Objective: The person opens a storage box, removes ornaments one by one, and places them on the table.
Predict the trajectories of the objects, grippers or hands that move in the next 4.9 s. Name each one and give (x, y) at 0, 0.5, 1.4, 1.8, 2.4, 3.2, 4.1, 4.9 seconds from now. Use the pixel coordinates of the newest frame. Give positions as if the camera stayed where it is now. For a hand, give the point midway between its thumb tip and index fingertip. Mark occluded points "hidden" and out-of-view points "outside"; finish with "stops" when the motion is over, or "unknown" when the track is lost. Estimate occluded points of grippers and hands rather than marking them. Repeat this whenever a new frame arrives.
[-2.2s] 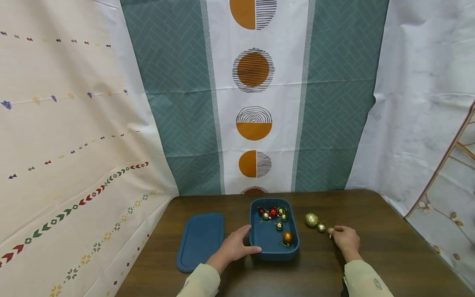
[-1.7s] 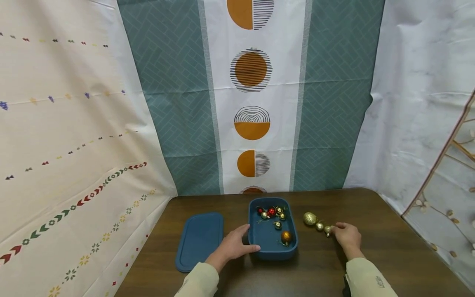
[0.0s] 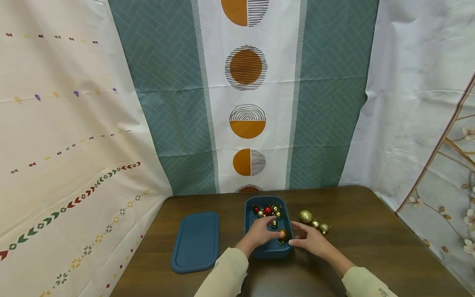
orange ball ornament: (283, 234) (283, 234) (282, 234) (281, 231) (263, 199) (231, 216) (233, 224) (233, 225)
left hand: (277, 227) (280, 230) (282, 236) (281, 233) (261, 201) (229, 216) (231, 225) (229, 212)

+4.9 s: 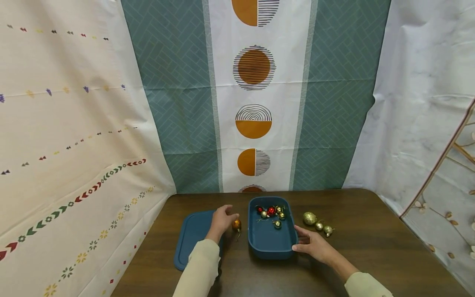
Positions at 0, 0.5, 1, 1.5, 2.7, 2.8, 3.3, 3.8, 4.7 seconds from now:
small shiny gold ball ornament: (278, 224) (278, 224) (278, 224) (278, 224) (278, 224) (278, 224) (279, 223) (278, 223) (266, 204)
left hand: (233, 211) (245, 203) (260, 204) (272, 211) (276, 221) (276, 221) (278, 224) (277, 225) (264, 206)

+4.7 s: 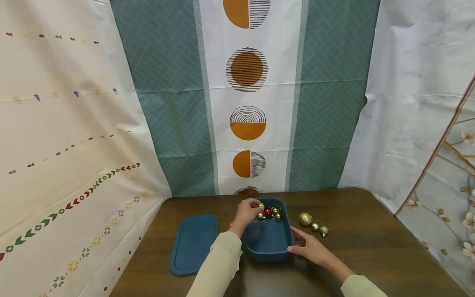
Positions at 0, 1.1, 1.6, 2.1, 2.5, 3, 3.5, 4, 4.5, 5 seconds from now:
small shiny gold ball ornament: (261, 206) (228, 208) (224, 224) (226, 232) stops
left hand: (260, 208) (226, 210) (223, 226) (224, 233) (226, 234) (226, 235) (226, 234) (225, 227) (229, 218) (243, 209)

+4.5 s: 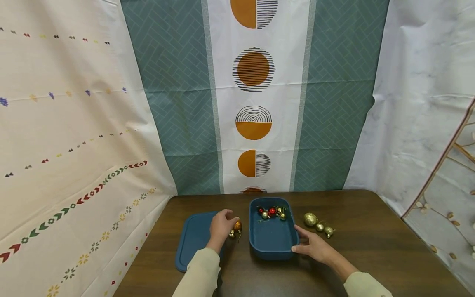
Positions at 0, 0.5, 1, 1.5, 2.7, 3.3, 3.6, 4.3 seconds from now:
small pale gold ball ornament: (264, 215) (264, 215) (264, 215) hidden (265, 214) (266, 213) (266, 210) (243, 194)
left hand: (234, 216) (248, 208) (261, 207) (267, 206) (264, 214) (264, 216) (265, 213) (241, 195)

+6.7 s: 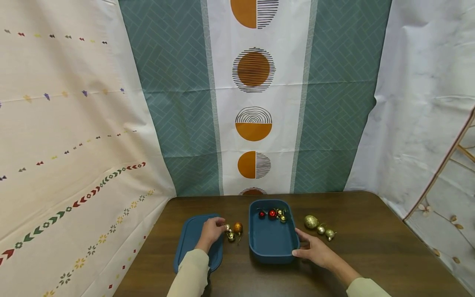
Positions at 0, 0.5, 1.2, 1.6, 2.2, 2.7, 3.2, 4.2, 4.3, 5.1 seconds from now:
small shiny gold ball ornament: (283, 219) (283, 219) (283, 219) (283, 219) (283, 219) (283, 219) (283, 217) (281, 212) (280, 210) (245, 204)
left hand: (223, 224) (228, 215) (252, 205) (269, 205) (278, 213) (280, 215) (282, 219) (280, 214) (278, 211) (243, 206)

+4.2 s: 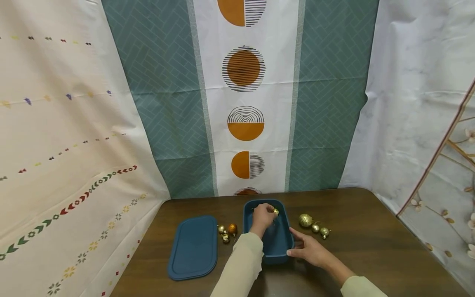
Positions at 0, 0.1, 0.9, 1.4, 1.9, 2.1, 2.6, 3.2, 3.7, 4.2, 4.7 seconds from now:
small shiny gold ball ornament: (275, 212) (274, 210) (239, 205) (223, 233) (223, 242) (223, 244) (225, 245) (227, 245) (227, 245) hidden hidden
left hand: (274, 213) (272, 211) (237, 207) (220, 236) (221, 245) (222, 247) (221, 248) (221, 242) (235, 227) (251, 217) (262, 211)

